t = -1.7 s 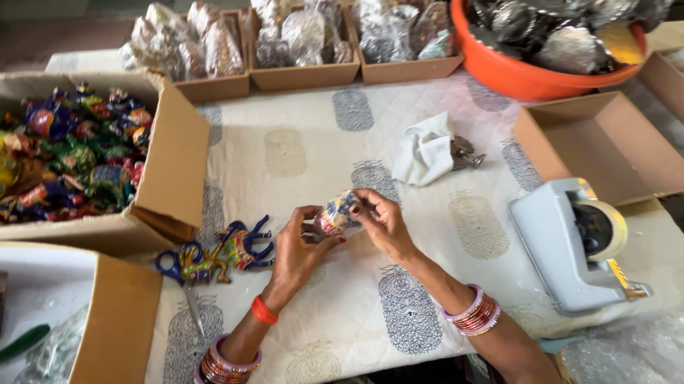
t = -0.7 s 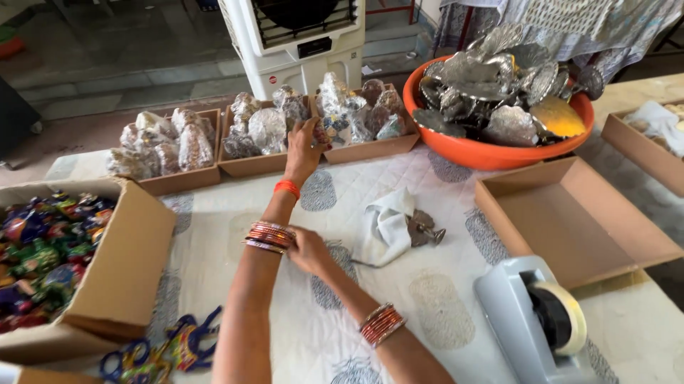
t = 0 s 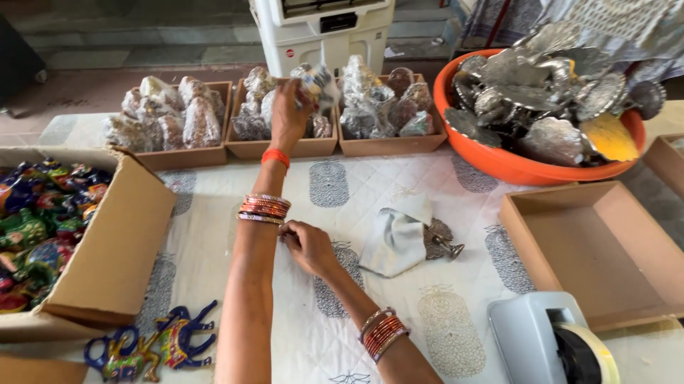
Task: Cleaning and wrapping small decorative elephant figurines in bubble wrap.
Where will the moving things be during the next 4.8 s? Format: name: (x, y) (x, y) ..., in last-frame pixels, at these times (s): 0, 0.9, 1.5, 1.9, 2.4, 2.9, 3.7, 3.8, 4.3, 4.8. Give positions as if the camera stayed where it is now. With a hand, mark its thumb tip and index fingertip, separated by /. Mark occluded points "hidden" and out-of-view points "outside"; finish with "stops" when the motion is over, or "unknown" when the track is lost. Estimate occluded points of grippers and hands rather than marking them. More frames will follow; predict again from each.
plastic-wrapped blue elephant figurine: (316, 87) (353, 130) (361, 117) (364, 122) stops
blue painted camel figurine: (180, 339) (180, 339) (180, 339) (180, 339) (180, 339) (180, 339) (294, 333) (328, 313) (333, 270) (328, 274)
white wiping cloth: (397, 237) (397, 237) (397, 237) (397, 237) (397, 237) (397, 237) (397, 237) (397, 237) (415, 212) (307, 267)
left hand: (315, 106)/(303, 82) (344, 143)/(347, 119) (348, 122)/(349, 101) (346, 125)/(347, 111) (354, 130)/(335, 94) (211, 277)/(219, 249) (286, 359)/(271, 296) (318, 340)/(318, 294) (331, 282)/(338, 265) (267, 248)/(309, 240)
right hand: (287, 237)/(285, 234) (287, 242)/(293, 242) (282, 228)/(273, 228) (283, 224)/(272, 231) (289, 224)/(284, 225) (300, 264)/(302, 254) (384, 248)/(411, 214) (388, 242)/(426, 208) (407, 236)/(408, 217) (324, 272)/(322, 261)

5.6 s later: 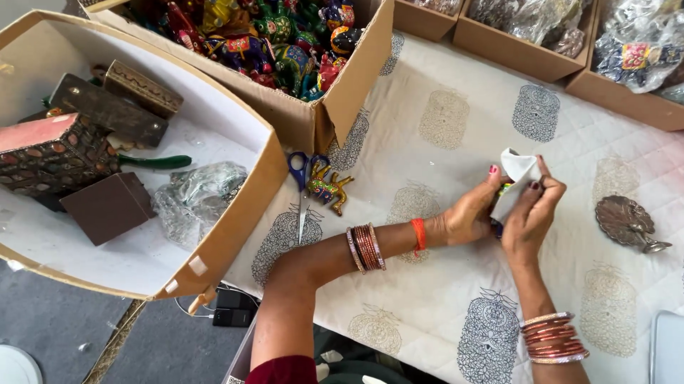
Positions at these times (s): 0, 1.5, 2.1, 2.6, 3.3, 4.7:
blue painted camel figurine: (500, 197) (505, 192) (508, 198) (506, 198) (489, 182) (487, 186)
white wiping cloth: (515, 178) (525, 163) (538, 169) (593, 172) (602, 163) (607, 193)
left hand: (491, 169)/(523, 180) (489, 154)/(526, 165) (489, 156)/(528, 179) (483, 159)/(524, 177) (473, 158)/(496, 168) (480, 160)/(507, 171)
right hand: (530, 184)/(531, 171) (530, 190)/(531, 185) (534, 192)/(543, 188) (533, 200)/(541, 172) (489, 198)/(518, 169) (503, 199)/(512, 174)

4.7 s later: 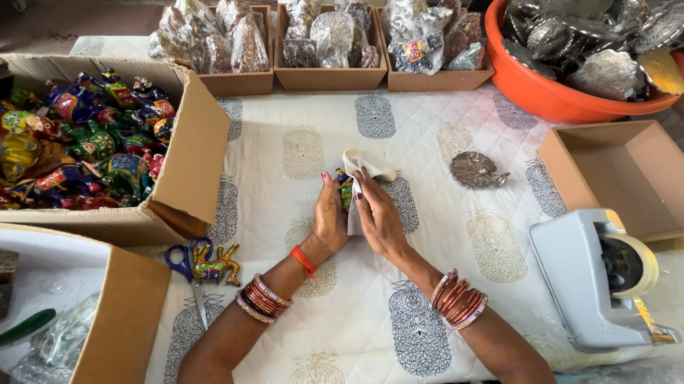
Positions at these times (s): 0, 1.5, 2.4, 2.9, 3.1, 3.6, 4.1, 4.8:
blue painted camel figurine: (344, 190) hidden hidden hidden (368, 203) (365, 214) (356, 202) (339, 173)
white wiping cloth: (361, 176) (350, 166) (342, 167) (347, 167) (380, 170) (371, 169) (409, 164) (367, 173)
left hand: (323, 173)/(356, 170) (327, 177)/(360, 179) (311, 168)/(343, 170) (302, 165)/(331, 165) (336, 175)/(372, 181) (343, 175)/(372, 183) (340, 169)/(376, 168) (326, 173)/(337, 152)
right hand: (359, 196)/(357, 171) (352, 198)/(359, 165) (339, 218)/(346, 182) (334, 224)/(351, 181) (376, 186)/(396, 155) (381, 177)/(397, 151) (452, 164)/(450, 157) (353, 219)/(354, 180)

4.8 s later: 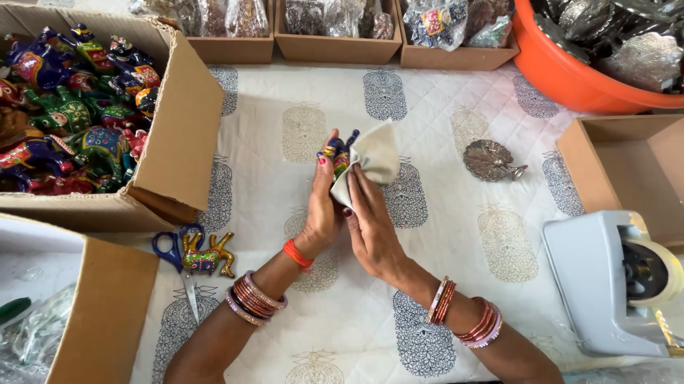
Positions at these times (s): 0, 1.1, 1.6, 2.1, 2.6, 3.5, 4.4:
blue painted camel figurine: (341, 159) (344, 159) (319, 162) (342, 159) (349, 166) (363, 188) (371, 192)
white wiping cloth: (372, 160) (373, 183) (334, 203) (364, 168) (377, 176) (377, 169) (384, 168)
left hand: (326, 159)/(339, 135) (339, 166)/(337, 138) (301, 148)/(316, 143) (335, 159)/(348, 154) (347, 168)/(357, 164) (349, 179)/(348, 163) (360, 179)/(371, 175)
right hand: (355, 210)/(358, 168) (364, 210)/(356, 174) (354, 222)/(331, 209) (366, 197)/(365, 164) (375, 190)/(376, 171) (384, 183)/(378, 158) (393, 187)/(387, 145)

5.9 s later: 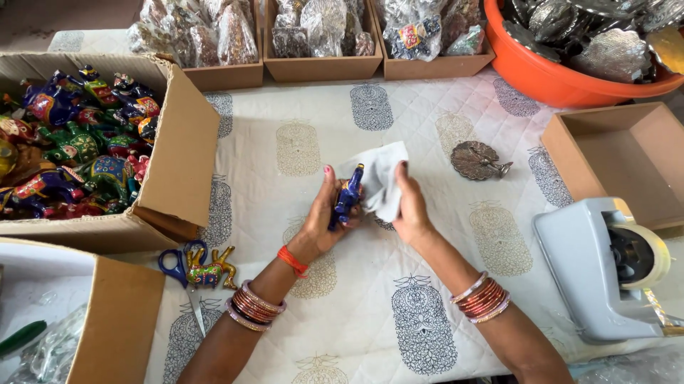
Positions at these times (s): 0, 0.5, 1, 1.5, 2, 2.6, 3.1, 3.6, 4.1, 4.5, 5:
blue painted camel figurine: (346, 198) (335, 181) (333, 184) (327, 171) (332, 170) (329, 173) (336, 171) (346, 174) (338, 170) (345, 174) (344, 174)
white wiping cloth: (383, 179) (345, 195) (342, 196) (353, 192) (353, 191) (345, 199) (354, 198) (356, 220) (352, 213) (374, 206) (354, 219)
left hand: (330, 170)/(356, 189) (326, 172)/(350, 181) (334, 176)/(357, 179) (322, 174)/(351, 175) (328, 183)/(350, 182) (330, 182)/(344, 171) (330, 176)/(334, 160) (336, 177)/(341, 158) (330, 176)/(334, 153) (333, 177)/(337, 159) (342, 180)/(338, 159)
right hand: (404, 164)/(381, 158) (346, 212)/(350, 168) (343, 222)/(347, 173) (331, 232)/(335, 186) (334, 228)/(337, 181) (325, 232)/(339, 180) (346, 212)/(356, 172) (356, 204)/(358, 193) (352, 202)/(347, 192) (377, 183)/(370, 178) (357, 198)/(363, 189)

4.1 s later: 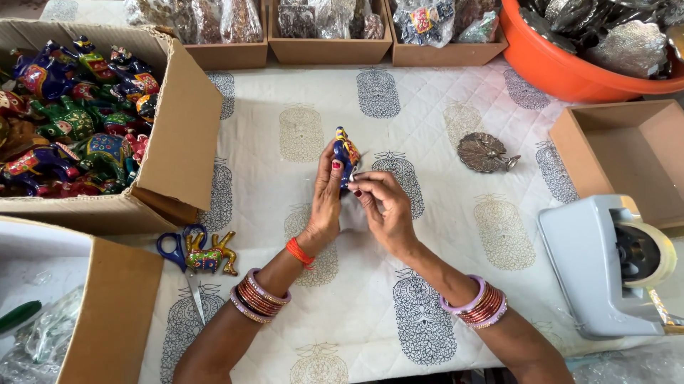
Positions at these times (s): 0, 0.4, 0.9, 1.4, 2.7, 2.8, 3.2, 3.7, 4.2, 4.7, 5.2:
blue painted camel figurine: (344, 158) (351, 163) (349, 162) (356, 162) (362, 179) (358, 182) (346, 197) (363, 176) (353, 177) (340, 187) (322, 171)
white wiping cloth: (357, 203) (378, 196) (359, 209) (369, 202) (386, 190) (378, 195) (362, 214) (364, 209) (351, 214) (367, 191) (375, 192)
left hand: (336, 164)/(339, 141) (338, 166)/(343, 146) (347, 168)/(343, 147) (352, 170)/(345, 143) (320, 161)/(354, 162) (313, 158)/(348, 160) (325, 163)/(340, 169) (348, 176)/(360, 160) (348, 182)/(365, 174) (328, 169)/(355, 152) (322, 154)/(338, 139)
right hand: (358, 192)/(352, 182) (383, 173)/(376, 167) (363, 187)/(368, 179) (372, 178)/(374, 172) (384, 171)/(382, 158) (378, 177)/(376, 164) (364, 196)/(355, 181) (369, 194)/(375, 160) (366, 194)/(367, 159) (381, 184)/(382, 158) (381, 178)/(375, 171)

